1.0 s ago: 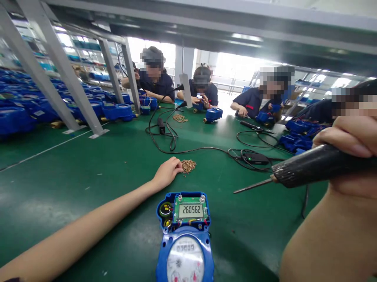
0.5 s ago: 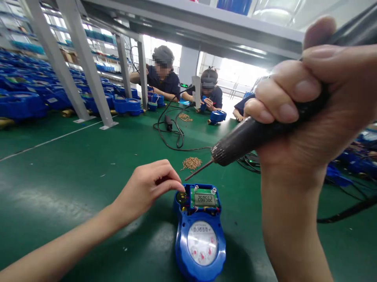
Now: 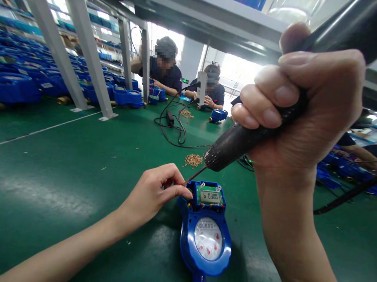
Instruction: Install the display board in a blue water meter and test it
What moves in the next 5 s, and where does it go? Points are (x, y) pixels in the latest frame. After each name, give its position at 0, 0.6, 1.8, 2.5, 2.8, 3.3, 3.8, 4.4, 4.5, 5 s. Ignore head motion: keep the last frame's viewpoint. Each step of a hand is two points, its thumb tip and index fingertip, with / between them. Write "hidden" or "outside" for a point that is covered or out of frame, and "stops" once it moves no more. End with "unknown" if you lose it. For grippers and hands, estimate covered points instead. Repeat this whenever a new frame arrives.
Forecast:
black electric screwdriver: (277, 114) (235, 118) (259, 116) (236, 178) (236, 182) stops
blue water meter with display board: (204, 226) (206, 217) (206, 223) (206, 226) (207, 226) (206, 226) (201, 225) stops
small brass screw: (186, 183) (182, 170) hidden hidden hidden hidden hidden hidden hidden hidden
left hand: (191, 187)/(184, 187) (203, 222)/(194, 178) (203, 217)/(196, 181) (198, 196)/(199, 181) (199, 203)/(204, 204) (199, 202)/(199, 209) (192, 204)/(197, 204) (199, 206)/(205, 204) (199, 205)/(212, 207) (207, 206)/(208, 210)
right hand: (290, 64)/(297, 32) (227, 97)/(223, 80) (248, 91)/(254, 80) (223, 174)/(225, 163) (219, 199)/(217, 183) (219, 208)/(211, 176) (221, 213)/(211, 184) (226, 214)/(211, 186) stops

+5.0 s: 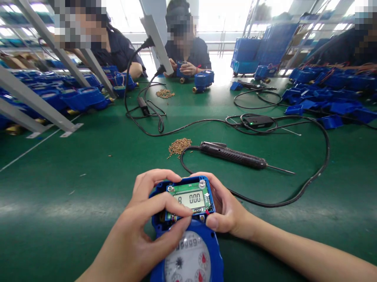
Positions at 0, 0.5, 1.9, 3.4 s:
blue water meter with display board: (186, 232) (186, 232) (186, 247) (187, 241)
left hand: (182, 212)/(185, 218) (182, 212)/(186, 214) (161, 215)/(163, 198) (167, 221)/(162, 189)
right hand: (206, 227)/(191, 179) (209, 227)/(192, 178) (208, 224)/(193, 181) (212, 206)/(195, 179)

